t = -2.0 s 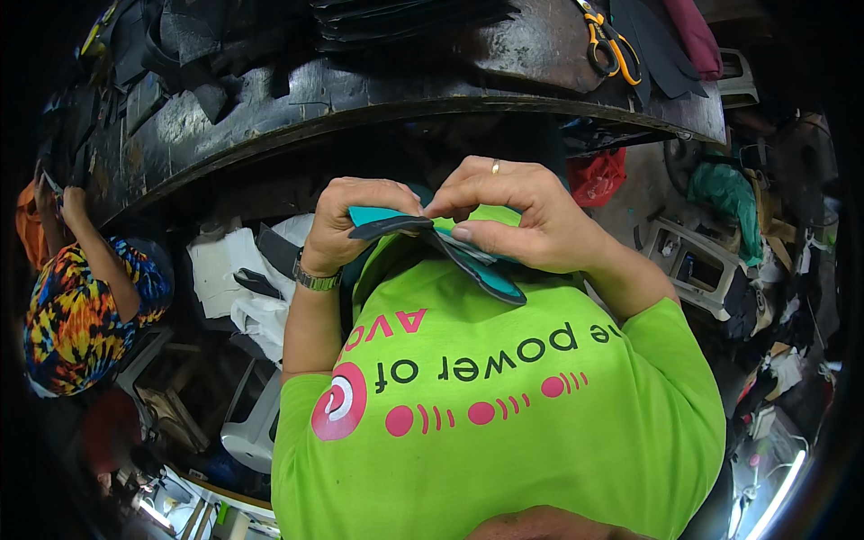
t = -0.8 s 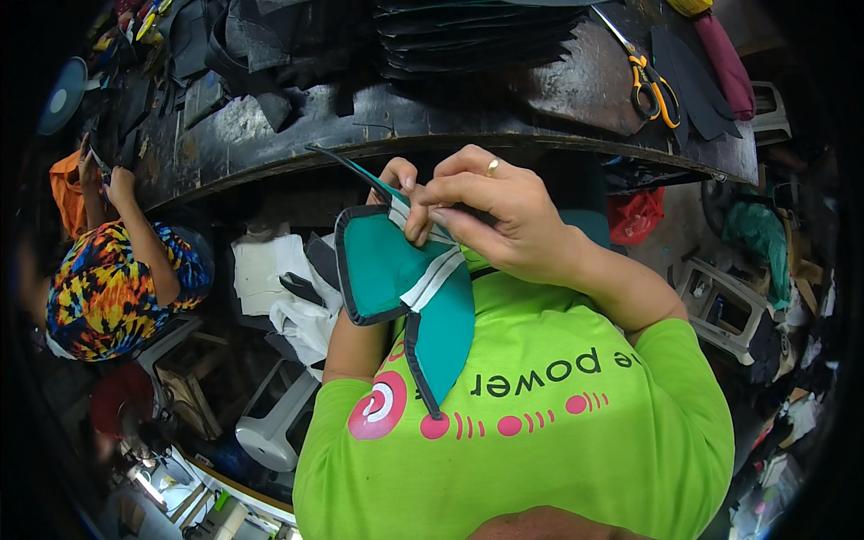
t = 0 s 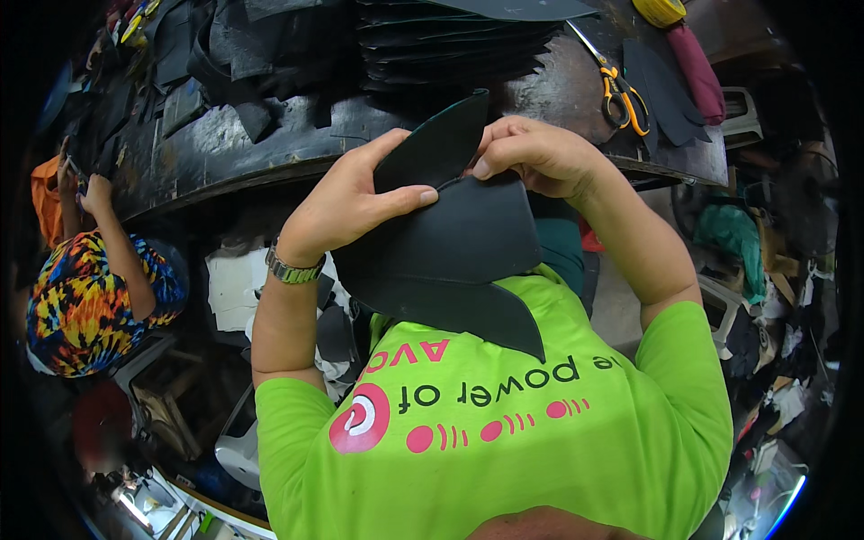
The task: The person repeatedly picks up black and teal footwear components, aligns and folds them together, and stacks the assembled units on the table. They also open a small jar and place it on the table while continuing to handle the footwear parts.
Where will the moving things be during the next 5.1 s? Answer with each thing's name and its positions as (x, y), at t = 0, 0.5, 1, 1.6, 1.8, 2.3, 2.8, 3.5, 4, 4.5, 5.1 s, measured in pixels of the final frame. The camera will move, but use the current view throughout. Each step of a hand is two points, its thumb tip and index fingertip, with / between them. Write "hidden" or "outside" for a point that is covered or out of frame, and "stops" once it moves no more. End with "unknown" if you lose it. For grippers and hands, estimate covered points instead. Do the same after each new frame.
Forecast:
black and teal stitched shoe upper: (445, 240) (450, 240) (454, 240) (361, 220) (345, 244) (347, 256) (447, 248) (386, 232) (350, 257) (416, 256) (443, 259)
left hand: (433, 197)/(429, 151) (440, 201)/(431, 164) (429, 204)/(430, 166) (367, 171)/(396, 176) (367, 181)/(405, 187) (374, 200)/(412, 198) (413, 201)/(414, 173) (382, 189)/(410, 198) (373, 201)/(405, 210) (408, 199)/(416, 183) (430, 204)/(425, 180)
right hand: (468, 164)/(459, 169) (477, 170)/(470, 173) (478, 174)/(463, 167) (428, 185)/(410, 166) (420, 180)/(406, 164) (418, 203)/(412, 187) (457, 175)/(451, 176) (441, 191)/(433, 186) (426, 205)/(415, 190) (434, 199)/(428, 190) (450, 203)/(446, 194)

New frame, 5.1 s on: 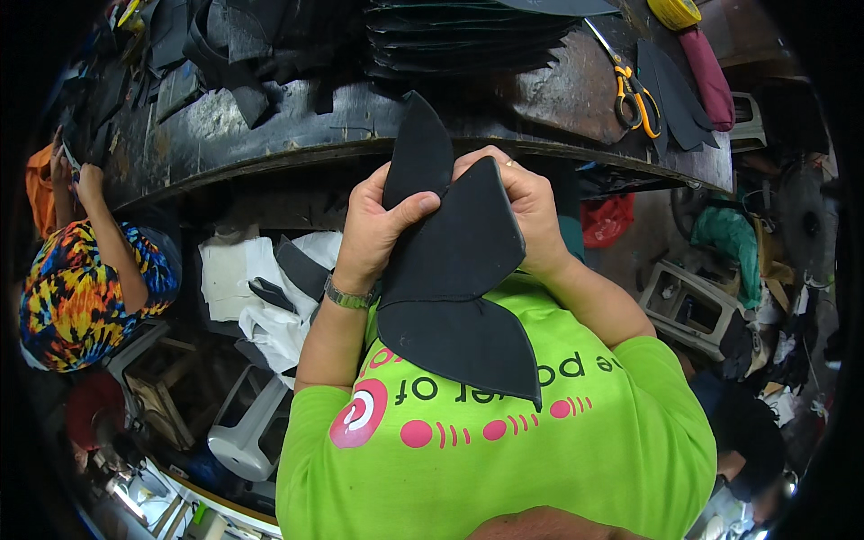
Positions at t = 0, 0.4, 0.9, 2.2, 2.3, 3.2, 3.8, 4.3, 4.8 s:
black and teal stitched shoe upper: (448, 256) (452, 259) (389, 246) (440, 256) (447, 257) (447, 223) (402, 143) (375, 160) (378, 163)
left hand: (436, 198)/(431, 172) (430, 200)/(425, 169) (382, 181)/(410, 195) (429, 199)/(424, 173) (435, 199)/(429, 173) (372, 186)/(390, 160) (393, 197)/(422, 195) (385, 219)/(402, 207) (372, 217)/(400, 184)
right hand: (457, 198)/(453, 189) (454, 205)/(458, 195) (435, 194)/(422, 183) (453, 199)/(451, 188) (458, 197)/(454, 188) (488, 166)/(471, 171) (477, 156)/(450, 153) (434, 209)/(416, 192) (423, 209)/(414, 185)

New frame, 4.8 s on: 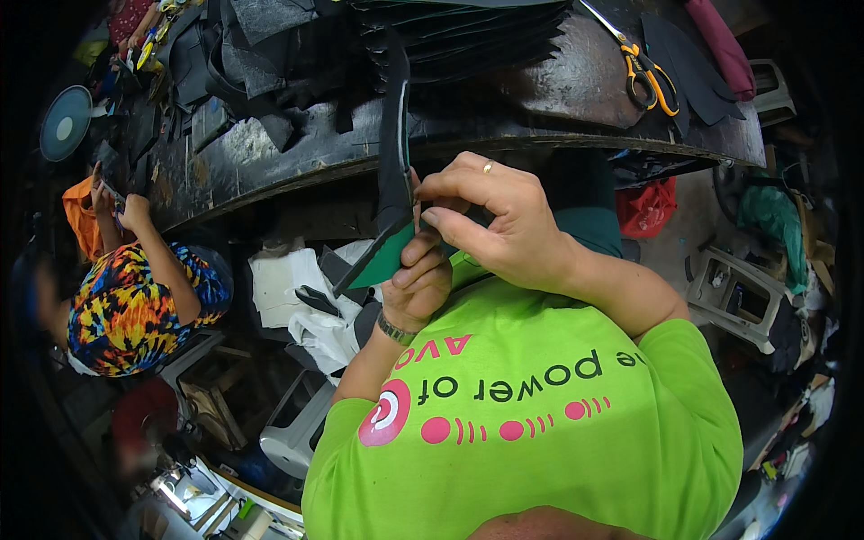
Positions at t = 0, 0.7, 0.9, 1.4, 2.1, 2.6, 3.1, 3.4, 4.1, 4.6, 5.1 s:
black and teal stitched shoe upper: (393, 175) (406, 167) (408, 170) (410, 165) (397, 205) (402, 173) (396, 177) (405, 175) (408, 177) (407, 177) (392, 126)
left hand: (396, 225)/(419, 192) (402, 220)/(430, 226) (404, 220)/(436, 229) (414, 229)/(429, 237) (403, 233)/(417, 217) (407, 235)/(422, 215) (417, 234)/(433, 214) (420, 231)/(439, 220) (422, 233)/(437, 212) (432, 237)/(452, 220) (432, 194)/(457, 197)
right hand: (435, 215)/(424, 193) (460, 205)/(443, 190) (464, 206)/(442, 184) (455, 210)/(450, 205) (432, 223)/(424, 212) (456, 209)/(427, 190) (458, 213)/(434, 189) (454, 206)/(432, 183) (465, 217)/(448, 202) (468, 212)/(449, 186) (517, 152)/(514, 144)

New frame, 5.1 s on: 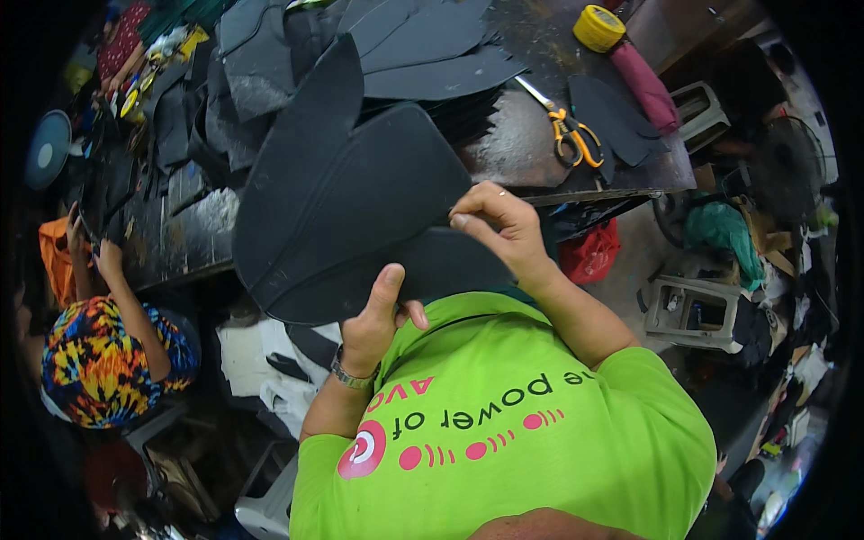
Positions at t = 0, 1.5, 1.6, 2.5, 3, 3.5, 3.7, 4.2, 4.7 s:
black and teal stitched shoe upper: (354, 202) (380, 60) stops
black and teal stitched shoe upper: (612, 119) (612, 119) (612, 119) (580, 117) (452, 252) (432, 286) (429, 284) (405, 297) (428, 307)
left hand: (391, 260)/(412, 262) (471, 282)/(478, 260) (468, 282)/(476, 261) (414, 248)/(372, 182) (416, 271)/(397, 200) (409, 275)/(414, 256) (404, 270)/(409, 258) (396, 283)/(396, 270) (414, 305)/(407, 276)
right hand: (459, 219)/(456, 213) (629, 136)/(643, 131) (617, 140)/(640, 139) (619, 136)/(633, 122) (508, 231)/(511, 213) (467, 225)/(457, 241) (455, 243)/(445, 249) (423, 272)/(417, 276) (424, 292)/(426, 295)

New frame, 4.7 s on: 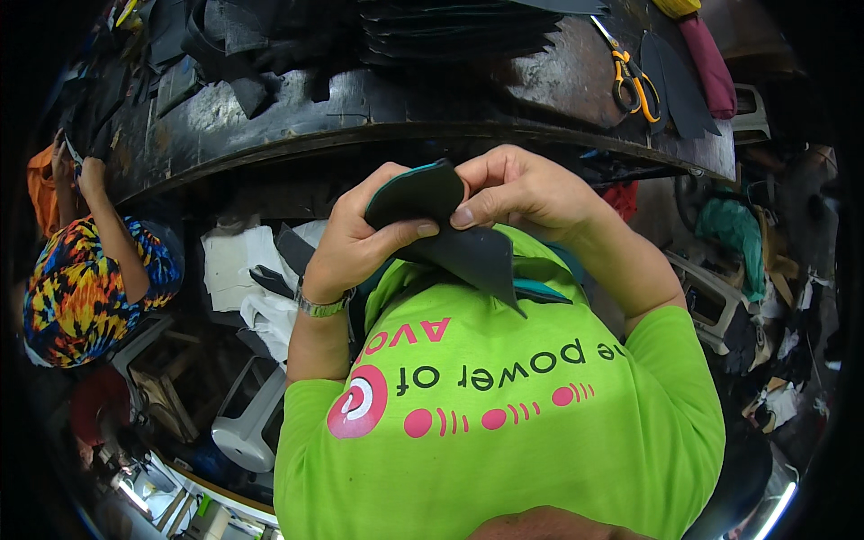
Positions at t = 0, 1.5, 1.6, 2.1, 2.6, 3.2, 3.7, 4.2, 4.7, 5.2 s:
black and teal stitched shoe upper: (448, 232) (446, 205) (450, 202) (453, 205) (427, 195) (411, 151) (405, 149) (420, 158) (388, 162) (412, 160)
left hand: (434, 228)/(430, 192) (421, 187)/(421, 167) (428, 184)/(427, 160) (430, 180)/(429, 159) (383, 170)/(391, 151) (426, 233)/(441, 189) (436, 222)/(433, 195) (422, 227)/(426, 192) (374, 214)/(398, 190) (397, 229)/(421, 220)
right hand: (452, 215)/(452, 219) (449, 169)/(442, 167) (452, 171)/(447, 165) (453, 165)/(445, 164) (481, 145)/(467, 158) (493, 117)/(473, 117) (509, 129)/(479, 126) (463, 128)/(456, 127) (454, 132)/(451, 134) (458, 127)/(453, 115)

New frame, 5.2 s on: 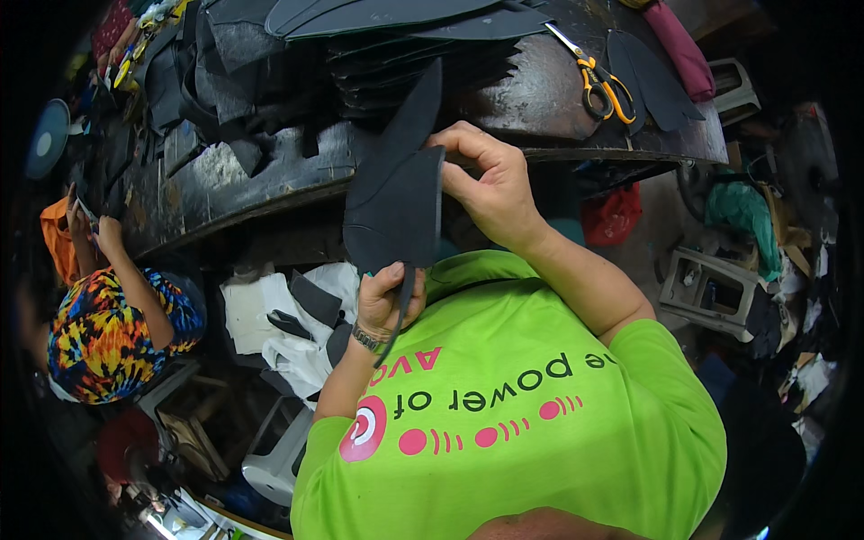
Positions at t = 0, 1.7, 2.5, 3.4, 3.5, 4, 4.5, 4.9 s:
black and teal stitched shoe upper: (397, 202) (381, 199) (384, 189) (382, 190) (385, 192) (379, 189) (379, 200) (385, 106)
left hand: (392, 267)/(414, 256) (400, 247)/(415, 241) (373, 242)/(399, 242) (391, 245)/(409, 243) (382, 250)/(398, 249) (381, 249)/(402, 249) (404, 248)/(420, 238) (448, 262)/(448, 217)
right hand: (430, 168)/(424, 157) (439, 219)/(432, 210) (431, 228)/(418, 223) (429, 211)/(419, 208) (427, 213)/(415, 211) (424, 241)/(411, 225) (448, 214)/(430, 197) (507, 99)/(487, 76)

